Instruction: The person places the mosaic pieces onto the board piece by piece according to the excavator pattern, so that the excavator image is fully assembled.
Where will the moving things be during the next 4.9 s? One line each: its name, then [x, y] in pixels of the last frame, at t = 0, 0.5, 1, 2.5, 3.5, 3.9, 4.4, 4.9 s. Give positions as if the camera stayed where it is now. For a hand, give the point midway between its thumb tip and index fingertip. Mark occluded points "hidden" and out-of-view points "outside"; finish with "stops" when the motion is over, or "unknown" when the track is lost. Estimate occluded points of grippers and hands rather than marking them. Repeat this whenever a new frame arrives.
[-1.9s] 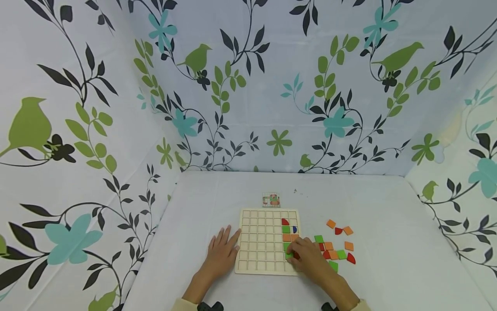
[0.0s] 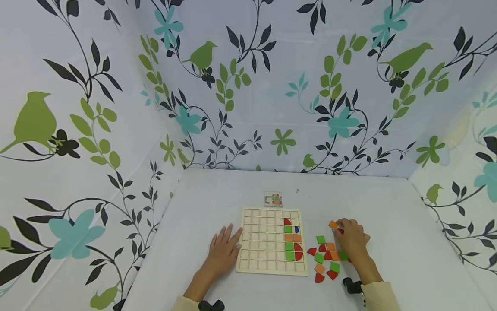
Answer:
orange square tile: [333, 225] [330, 224] [322, 221] [280, 221] stops
right hand: [331, 227] [326, 225] [316, 220] [275, 223] [332, 230] [328, 229] stops

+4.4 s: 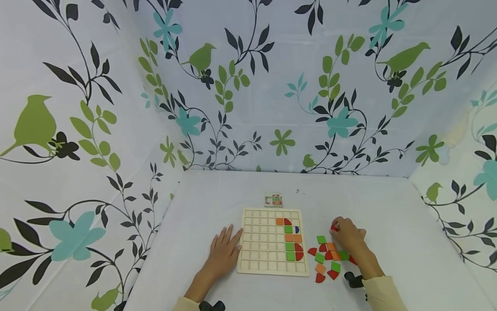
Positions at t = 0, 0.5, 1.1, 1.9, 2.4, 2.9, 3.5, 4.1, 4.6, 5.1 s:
red quarter-circle tile: [335, 227] [333, 228] [323, 222] [282, 227] stops
green square tile: [322, 239] [322, 239] [322, 239] [322, 239] [322, 239] [322, 239] [322, 237] [323, 235] [324, 234] [316, 229]
right hand: [327, 228] [326, 229] [317, 223] [276, 227] [275, 231] [277, 232] [312, 233] [316, 234] [318, 233] [310, 229]

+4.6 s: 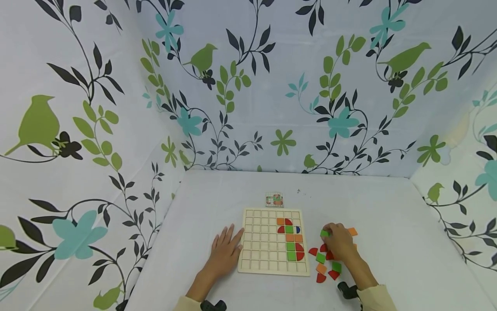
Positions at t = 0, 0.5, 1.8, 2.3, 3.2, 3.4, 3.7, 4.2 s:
green square tile: [325, 234] [317, 229] [280, 237] stops
orange square tile: [353, 232] [353, 232] [353, 232] [353, 232] [346, 228] [341, 230] [339, 229] [320, 226]
right hand: [318, 233] [311, 229] [276, 240] [286, 236] [337, 227] [335, 227] [333, 228] [315, 225]

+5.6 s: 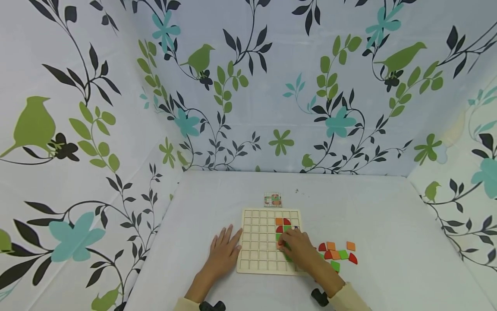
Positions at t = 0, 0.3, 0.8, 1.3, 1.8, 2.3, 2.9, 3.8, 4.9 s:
orange square tile: [331, 246] [331, 246] [331, 246] [331, 246] [332, 246] [334, 240] [312, 229] [280, 253] [281, 255]
right hand: [274, 247] [274, 248] [290, 241] [322, 241] [327, 243] [327, 239] [306, 229] [274, 255] [292, 250]

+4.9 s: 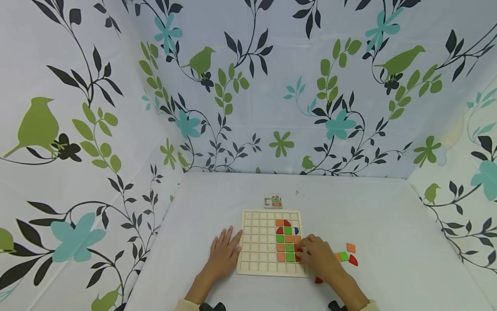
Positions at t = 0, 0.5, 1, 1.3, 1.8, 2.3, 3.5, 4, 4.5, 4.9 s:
red quarter-circle tile: [312, 252] [312, 252] [312, 252] [312, 252] [314, 242] [312, 232] [271, 223] stops
right hand: [293, 251] [344, 247] [340, 248] [308, 251] [307, 244] [306, 233] [266, 225] [265, 224] [265, 223] [271, 222]

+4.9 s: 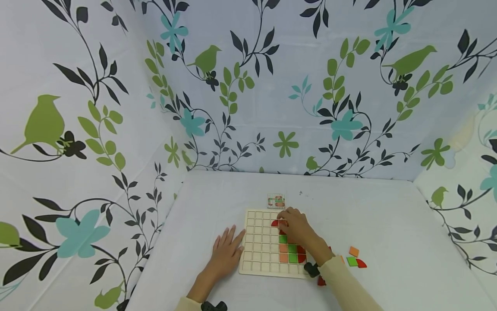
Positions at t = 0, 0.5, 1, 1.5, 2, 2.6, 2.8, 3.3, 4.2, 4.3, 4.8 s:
orange square tile: [354, 251] [351, 248] [348, 245] [345, 241] [338, 238] [317, 227] [308, 223] [276, 228] stops
right hand: [274, 222] [329, 232] [346, 244] [339, 241] [331, 236] [311, 226] [302, 223] [271, 228] [273, 233] [278, 233] [325, 244]

